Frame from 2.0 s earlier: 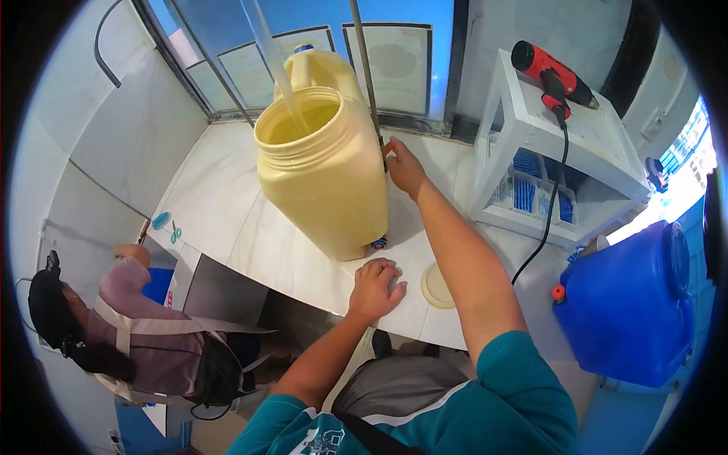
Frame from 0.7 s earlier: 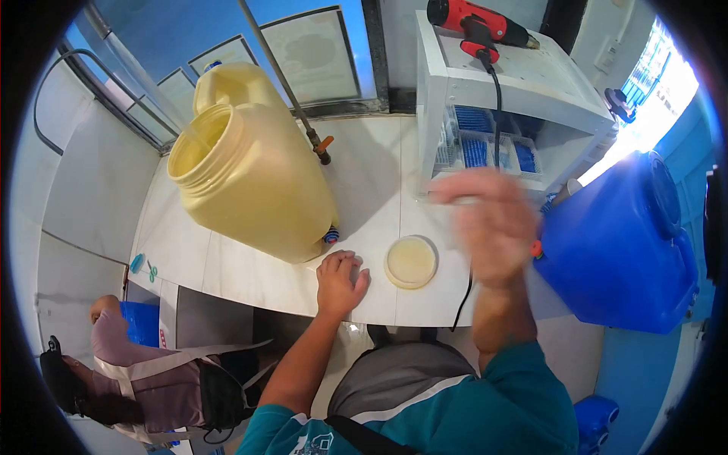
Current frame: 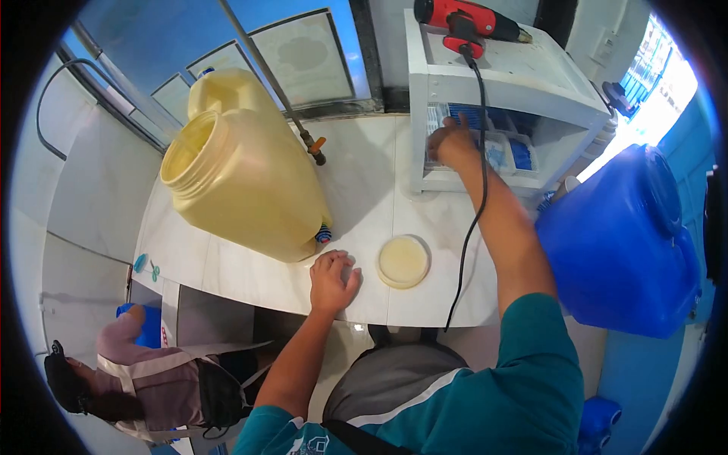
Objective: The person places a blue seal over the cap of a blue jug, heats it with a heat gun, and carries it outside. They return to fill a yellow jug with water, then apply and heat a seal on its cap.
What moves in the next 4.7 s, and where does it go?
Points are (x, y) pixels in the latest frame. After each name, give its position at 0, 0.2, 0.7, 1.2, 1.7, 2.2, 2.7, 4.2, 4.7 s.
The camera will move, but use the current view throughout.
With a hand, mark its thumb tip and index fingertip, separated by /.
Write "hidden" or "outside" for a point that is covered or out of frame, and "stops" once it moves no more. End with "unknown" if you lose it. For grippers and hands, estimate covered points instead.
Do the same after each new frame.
white printed shrink seal band: hidden hidden (436, 129) (486, 199) (414, 275) (403, 274) (366, 195) hidden hidden
translucent white inner lid: (403, 260) (403, 260) (403, 260) (403, 260) (407, 259) (412, 258) (417, 256) (267, 299) (180, 298)
left hand: (357, 272)/(349, 264) (356, 271)/(349, 263) (357, 272)/(349, 264) (358, 275)/(350, 261) (414, 291)/(411, 274) (381, 278)/(377, 263) (413, 299)/(411, 258) (249, 319)/(245, 276) (175, 338)/(152, 266)
right hand: (434, 154)/(434, 150) (435, 155)/(436, 153) (438, 137)/(436, 137) (538, 215)/(546, 198) (426, 285)/(435, 267) (418, 289)/(432, 281) (400, 160)/(389, 159) (304, 137)/(301, 137) (326, 147)/(323, 146)

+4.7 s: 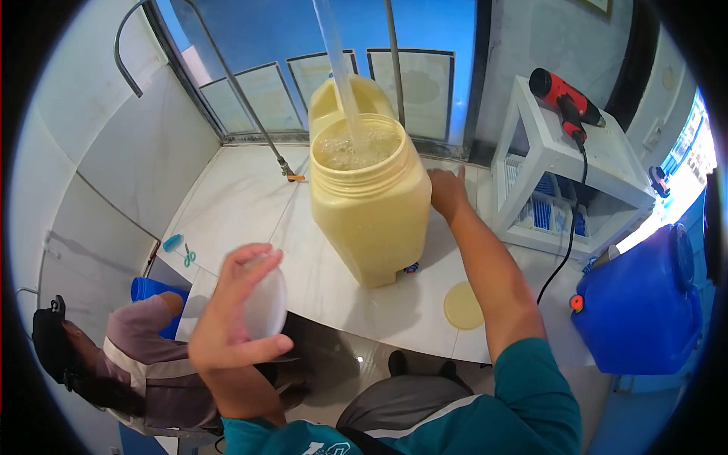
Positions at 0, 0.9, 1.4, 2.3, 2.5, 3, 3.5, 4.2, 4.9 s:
white printed shrink seal band: hidden (475, 278) (384, 106) (497, 215) (505, 189) (485, 217) (477, 154) (358, 110) (355, 157)
yellow screw cap: (464, 306) (453, 303) (375, 133) (380, 143) (376, 140) (378, 142) (371, 134) (361, 139) (361, 139)
translucent white inner lid: (263, 299) (372, 129) hidden hidden hidden hidden hidden hidden hidden
left hand: (288, 351)/(277, 259) (407, 136)/(390, 113) (360, 85)/(342, 36) (408, 161)/(392, 110) (406, 150)/(366, 98) (410, 157)/(371, 108) (412, 122)/(373, 62) (337, 106)/(330, 108) (326, 202)/(328, 161)
right hand: (432, 183)/(426, 181) (448, 320)/(470, 275) (359, 147)/(405, 78) (503, 189)/(488, 180) (509, 191)/(493, 179) (495, 230)/(491, 223) (470, 121)/(470, 125) (383, 100)/(392, 109) (399, 178)/(385, 142)

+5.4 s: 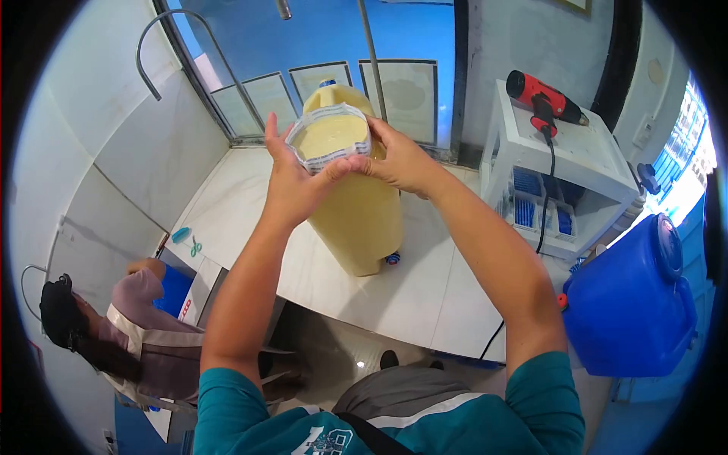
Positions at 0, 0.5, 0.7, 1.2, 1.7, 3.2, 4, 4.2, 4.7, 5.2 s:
red and black heat gun: (544, 98) (544, 98) (543, 97) (590, 75) (612, 169) (482, 259) (541, 210) (501, 242) (518, 205) (492, 259)
white printed shrink seal band: (331, 148) (333, 159) (347, 158) (349, 155) (350, 157) (334, 159) stops
left hand: (351, 161)/(273, 119) (320, 154)/(271, 91) (344, 159)/(339, 67) (342, 169)/(355, 96) (342, 169)/(358, 98) (359, 134)/(326, 86) (363, 144)/(327, 105) (356, 108)/(329, 85) (348, 122)/(345, 82) (368, 119)/(323, 97)
right hand: (349, 163)/(357, 116) (482, 71)/(510, 58) (526, 96)/(535, 112) (587, 102)/(578, 97) (601, 229)/(601, 176) (486, 309)/(481, 287) (540, 275)/(531, 242) (505, 304)/(501, 274) (519, 270)/(510, 249) (513, 302)/(504, 274)

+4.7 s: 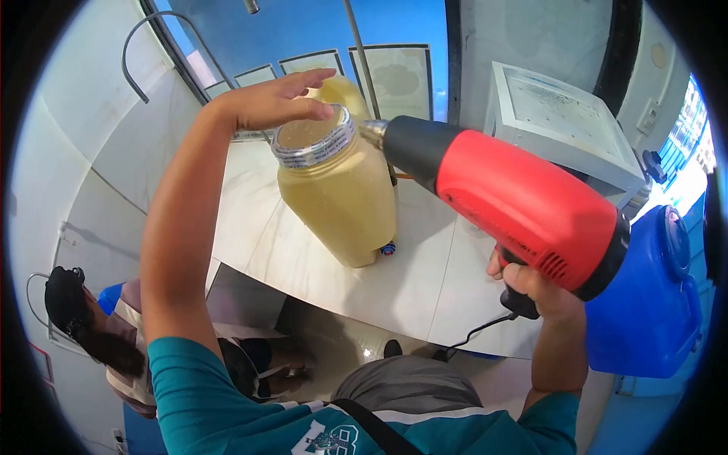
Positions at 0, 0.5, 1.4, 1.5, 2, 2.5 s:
red and black heat gun: (510, 196) (483, 254) (465, 248) (487, 231) (536, 224) (523, 195)
white printed shrink seal band: (316, 149) (316, 150) (315, 151) (315, 150) (340, 127) (326, 149)
left hand: (326, 113)/(326, 71) (349, 107)/(306, 88) (321, 95)/(300, 105) (325, 92)/(305, 101) (354, 143)/(327, 71) (301, 160)/(267, 82)
right hand: (511, 267)/(500, 245) (506, 301)/(496, 271) (496, 297)/(490, 259) (502, 293)/(499, 252) (534, 287)/(533, 249) (520, 261)/(512, 235)

